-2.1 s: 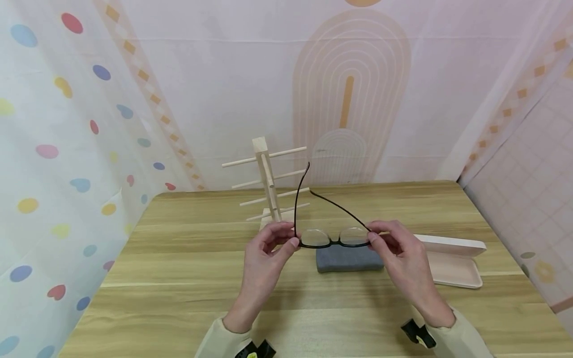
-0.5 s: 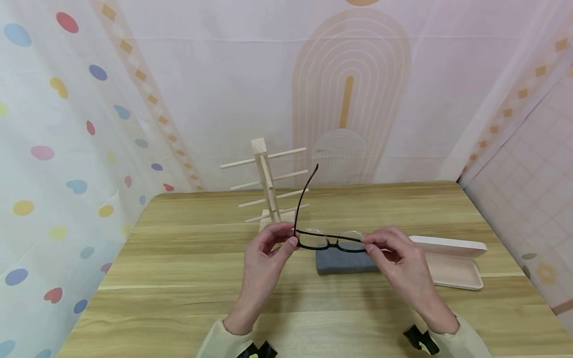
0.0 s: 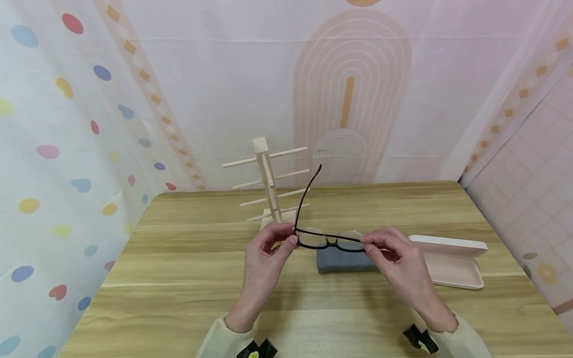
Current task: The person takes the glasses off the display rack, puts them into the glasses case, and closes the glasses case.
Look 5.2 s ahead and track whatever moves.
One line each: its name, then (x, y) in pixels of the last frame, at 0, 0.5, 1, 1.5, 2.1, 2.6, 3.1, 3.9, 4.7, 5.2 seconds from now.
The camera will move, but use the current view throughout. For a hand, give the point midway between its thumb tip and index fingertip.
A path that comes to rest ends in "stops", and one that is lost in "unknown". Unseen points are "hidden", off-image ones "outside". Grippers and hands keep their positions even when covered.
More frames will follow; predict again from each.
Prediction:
black-framed glasses: (332, 242) (331, 241) (331, 242) (330, 243) (330, 244) (331, 245) (334, 247) (350, 251) (378, 256) (390, 258)
left hand: (283, 232) (286, 234) (287, 239) (286, 240) (286, 243) (288, 245) (291, 246) (307, 249) (331, 256) (342, 255)
right hand: (349, 242) (348, 242) (348, 242) (347, 242) (345, 242) (346, 242) (349, 244) (366, 249) (396, 251) (403, 255)

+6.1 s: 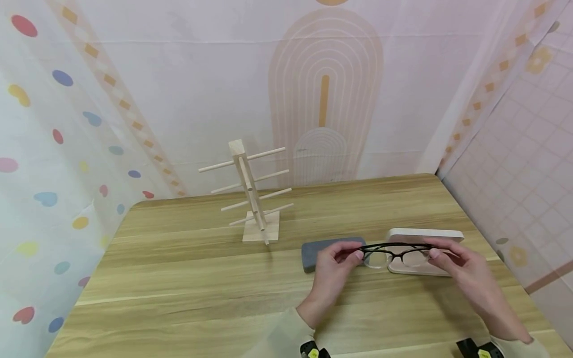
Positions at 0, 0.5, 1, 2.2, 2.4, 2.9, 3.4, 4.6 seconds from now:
black-framed glasses: (397, 256) (411, 254) (424, 252) (428, 256) (426, 256) (424, 258) stops
left hand: (349, 248) (363, 246) (375, 245) (381, 250) (380, 250) (379, 252) (380, 255) (384, 229)
right hand: (410, 245) (424, 244) (436, 244) (442, 251) (443, 251) (440, 252) (440, 249) (439, 232)

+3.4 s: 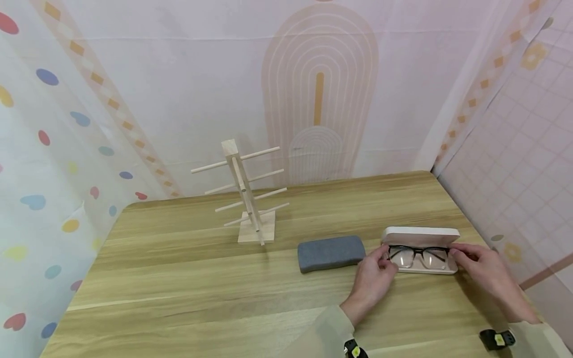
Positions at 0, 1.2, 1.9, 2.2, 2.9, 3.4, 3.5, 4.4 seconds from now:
left hand: (376, 254) (380, 228) (379, 234) (380, 238) (382, 247) (381, 252) (381, 253) (379, 259)
right hand: (436, 247) (435, 230) (431, 236) (431, 236) (432, 246) (431, 249) stops

